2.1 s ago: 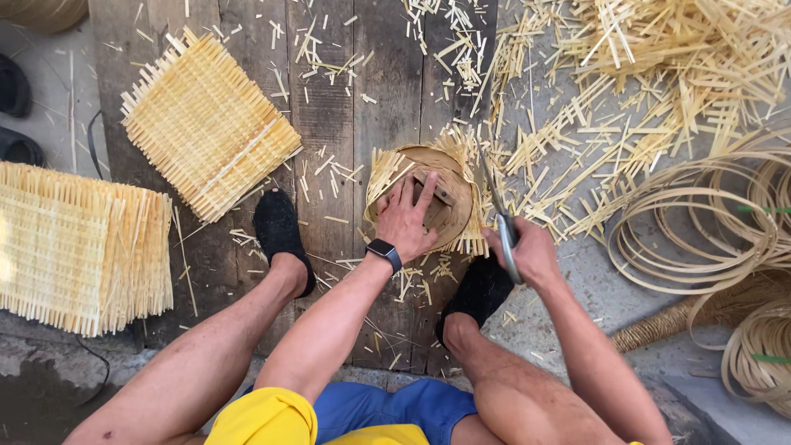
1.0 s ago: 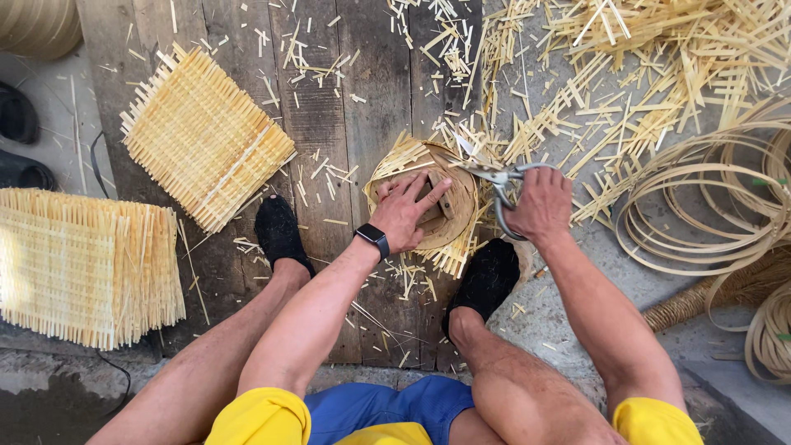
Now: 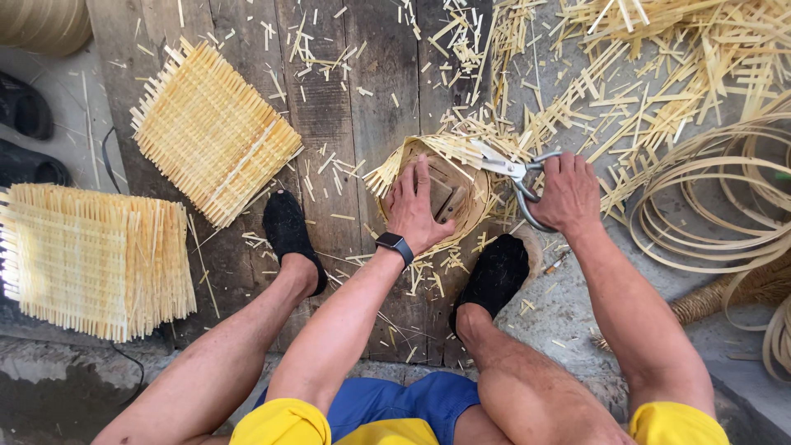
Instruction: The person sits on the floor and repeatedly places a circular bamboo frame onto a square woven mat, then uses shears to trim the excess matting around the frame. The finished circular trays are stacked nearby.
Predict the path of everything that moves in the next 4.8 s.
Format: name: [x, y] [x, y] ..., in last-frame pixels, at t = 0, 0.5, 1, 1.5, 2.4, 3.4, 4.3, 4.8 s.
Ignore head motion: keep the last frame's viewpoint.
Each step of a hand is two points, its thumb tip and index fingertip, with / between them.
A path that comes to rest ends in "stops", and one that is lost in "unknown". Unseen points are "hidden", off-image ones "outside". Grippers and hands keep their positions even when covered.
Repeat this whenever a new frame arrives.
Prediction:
large metal shears: [514, 171] [527, 167] [530, 176] [514, 179] [518, 166] [505, 169] [496, 166] [553, 161]
round wooden mold with handle: [438, 194] [433, 194] [429, 195] [424, 199] stops
round woven bamboo tray: [438, 195] [433, 194] [429, 195] [424, 199] stops
left hand: [448, 223]/[418, 152] [430, 234]/[441, 159] [430, 238]/[440, 160] [448, 226]/[412, 161] [411, 235]/[448, 177] [448, 233]/[443, 186] [431, 248]/[441, 175] [417, 244]/[446, 183]
right hand: [520, 192]/[551, 172] [548, 182]/[564, 181] [533, 197]/[565, 179] [527, 186]/[543, 179] [532, 179]/[554, 181] [534, 183]/[535, 173] [530, 174]/[531, 166] [551, 162]/[557, 161]

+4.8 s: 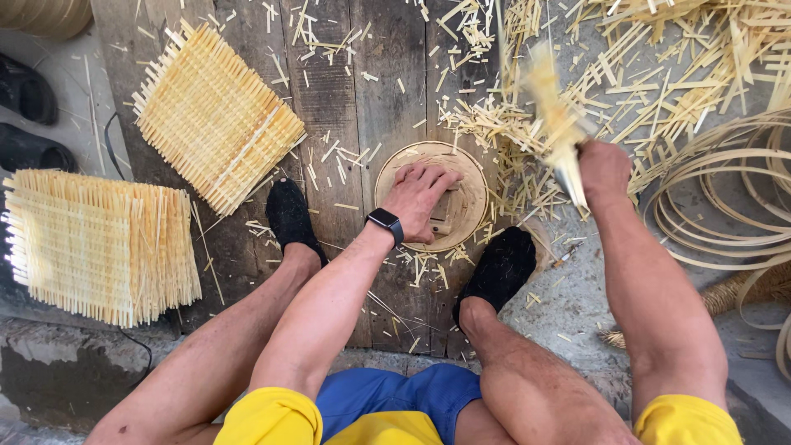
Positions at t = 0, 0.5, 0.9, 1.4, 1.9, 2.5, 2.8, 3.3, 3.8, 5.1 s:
round wooden mold with handle: [431, 197] [443, 194] [452, 204] [452, 201] [450, 200] [445, 188] [445, 174] [444, 198] [449, 177] [462, 201]
round woven bamboo tray: [431, 197] [443, 194] [452, 204] [452, 201] [450, 200] [445, 188] [445, 174] [435, 193] [438, 170] hidden
left hand: [426, 239]/[457, 176] [431, 153]/[415, 129] [460, 151]/[456, 146] [405, 174]/[399, 178] [402, 178]/[401, 176] [409, 217]/[413, 211] [417, 214]/[421, 211] [413, 188]/[408, 168] [404, 178]/[407, 162] [429, 179]/[433, 178]
right hand: [568, 154]/[575, 153] [569, 178]/[590, 164] [497, 182]/[503, 184] [498, 206]/[503, 204] [505, 201]/[501, 201] [483, 217]/[483, 221] [483, 205]/[483, 208] [448, 253]/[473, 169] [441, 220]/[481, 157] [515, 204]/[495, 173]

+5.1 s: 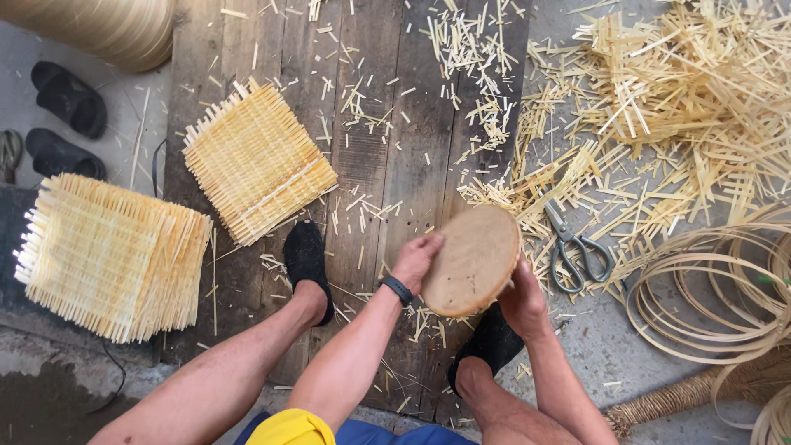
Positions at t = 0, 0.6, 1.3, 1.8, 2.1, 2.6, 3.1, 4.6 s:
round wooden mold with handle: [471, 260] [433, 236] [433, 236] hidden hidden hidden hidden hidden
square woven bamboo mat: [260, 162] [261, 159] [324, 131] [441, 234] [438, 234] [435, 227] [455, 223] [455, 223]
circular bamboo hoop: hidden hidden hidden hidden hidden [745, 313] [740, 312] [429, 210]
left hand: [441, 237]/[443, 236] [300, 211]/[280, 180] [326, 210]/[335, 190] [383, 240]/[357, 217] [384, 236]/[377, 224] [388, 231]/[380, 218] [368, 192]/[344, 172] [348, 173]/[355, 197]
right hand: [522, 266]/[503, 238] [500, 287]/[493, 281] [507, 271]/[492, 268] [483, 255]/[487, 245] [484, 253]/[488, 247] [644, 296]/[666, 301] [662, 315]/[668, 323] [532, 223]/[518, 274]

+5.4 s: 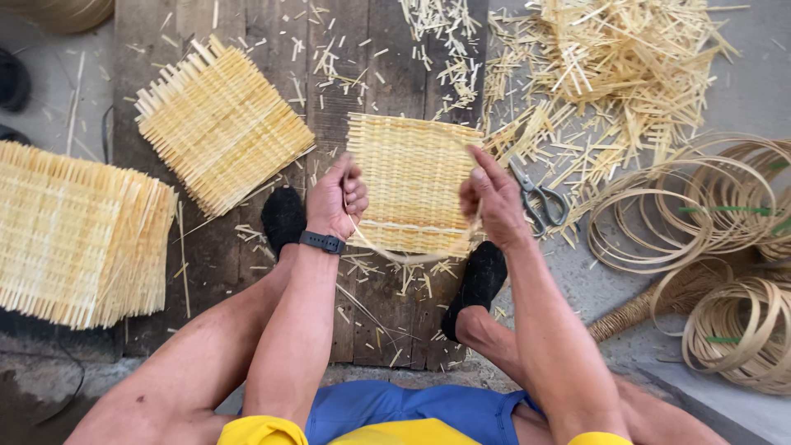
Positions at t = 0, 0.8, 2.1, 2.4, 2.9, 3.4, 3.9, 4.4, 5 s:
square woven bamboo mat: [412, 184] [412, 184] [412, 184] [412, 184] [431, 179] [426, 179] [437, 187] [440, 193] [458, 206]
circular bamboo hoop: [412, 198] [429, 192] [415, 193] [415, 194] [420, 186] [416, 184] [437, 181] [440, 191] [455, 206]
left hand: [345, 155]/[350, 173] [366, 181]/[355, 174] [360, 191]/[354, 184] [361, 193]/[356, 187] [417, 144]/[416, 141] [413, 149]/[407, 150] [431, 134]/[433, 137] [438, 137]/[428, 142] [420, 130]/[406, 116]
right hand: [477, 176]/[476, 155] [470, 187]/[474, 180] [461, 186]/[470, 183] [460, 188]/[468, 184] [384, 249]/[388, 199] [383, 247]/[386, 205] [452, 146]/[442, 141] [459, 144]/[457, 160] [429, 134]/[430, 142]

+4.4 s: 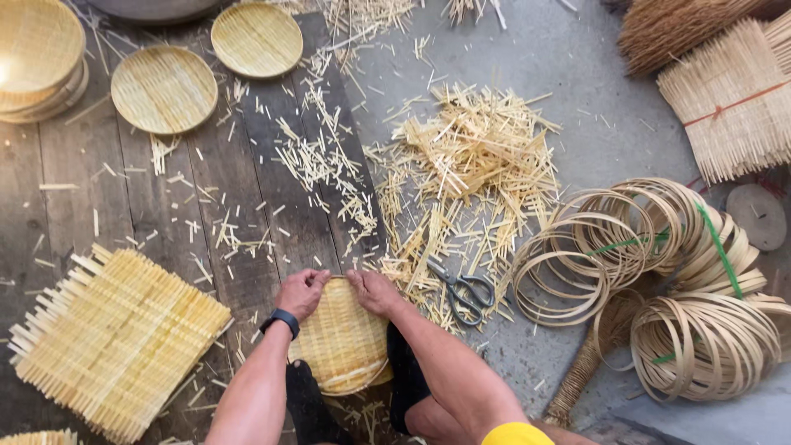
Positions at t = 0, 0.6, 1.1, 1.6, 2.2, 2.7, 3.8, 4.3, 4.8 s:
large metal shears: [452, 283] [452, 283] [452, 283] [452, 283] [452, 283] [441, 288] [424, 323] [413, 318] [404, 314]
round wooden mold with handle: hidden hidden hidden hidden [357, 333] [331, 341] [341, 342] [356, 341] [361, 343]
square woven bamboo mat: [339, 334] [352, 350] [352, 350] [362, 351] [373, 365] [346, 343] [347, 335] [361, 337] [370, 339]
circular bamboo hoop: [337, 334] [350, 349] [350, 349] [362, 351] [375, 367] [345, 346] [344, 335] [358, 336] [367, 338]
left hand: [327, 272]/[322, 277] [307, 274]/[292, 265] [302, 305]/[300, 315] [347, 298]/[326, 277] [352, 376]/[373, 361] [358, 370]/[311, 343] [371, 347]/[313, 324] [381, 362]/[342, 314] [373, 369]/[367, 326]
right hand: [348, 274]/[353, 285] [314, 279]/[320, 282] [306, 290]/[327, 285] [394, 288]/[400, 290] [483, 321]/[487, 320] [442, 316]/[456, 289] [422, 342]/[438, 319] [425, 327]/[437, 312] [422, 325]/[429, 308]

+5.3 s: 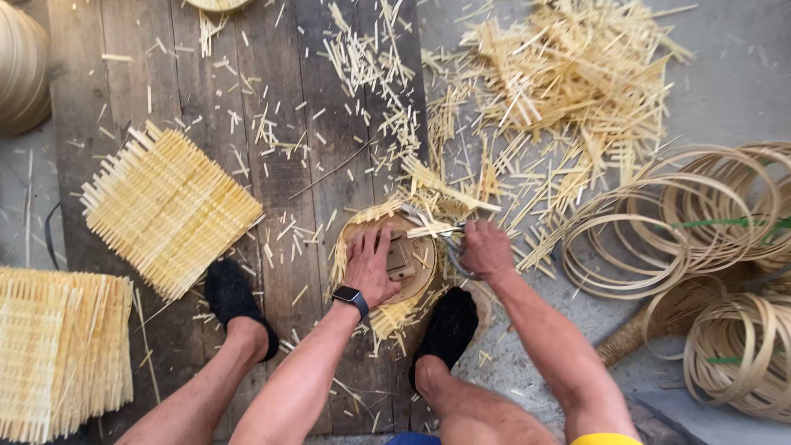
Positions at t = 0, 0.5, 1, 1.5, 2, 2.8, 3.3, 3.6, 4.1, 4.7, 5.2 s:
large metal shears: [447, 235] [452, 235] [451, 234] [447, 236] [439, 235] [436, 231] [441, 233] [432, 232] [443, 236] [462, 218] [509, 239]
round wooden mold with handle: [389, 255] [383, 253] [384, 261] [378, 261] [375, 258] [370, 258] [375, 255] [377, 259] [377, 264] stops
square woven bamboo mat: [388, 260] [383, 253] [382, 261] [374, 261] [372, 258] [369, 255] [375, 255] [377, 259] [377, 264] stops
circular bamboo hoop: [388, 256] [383, 253] [384, 261] [378, 261] [375, 258] [370, 258] [375, 255] [377, 259] [377, 264] stops
left hand: [396, 289]/[387, 224] [398, 287]/[380, 220] [385, 302]/[399, 234] [412, 271]/[384, 235] [399, 286]/[392, 247] [395, 282]/[366, 229] [393, 289]/[380, 230] [384, 297]/[392, 236] [370, 304]/[406, 255] [366, 305]/[412, 271] [393, 285]/[408, 263]
right hand: [470, 246]/[473, 235] [469, 242]/[478, 235] [468, 242]/[480, 230] [457, 250]/[478, 234] [459, 253]/[474, 232] [461, 243]/[469, 235] [467, 242]/[477, 236] [460, 240]/[466, 232] [460, 250]/[469, 228] [472, 235]/[485, 238] [506, 263]/[513, 253]

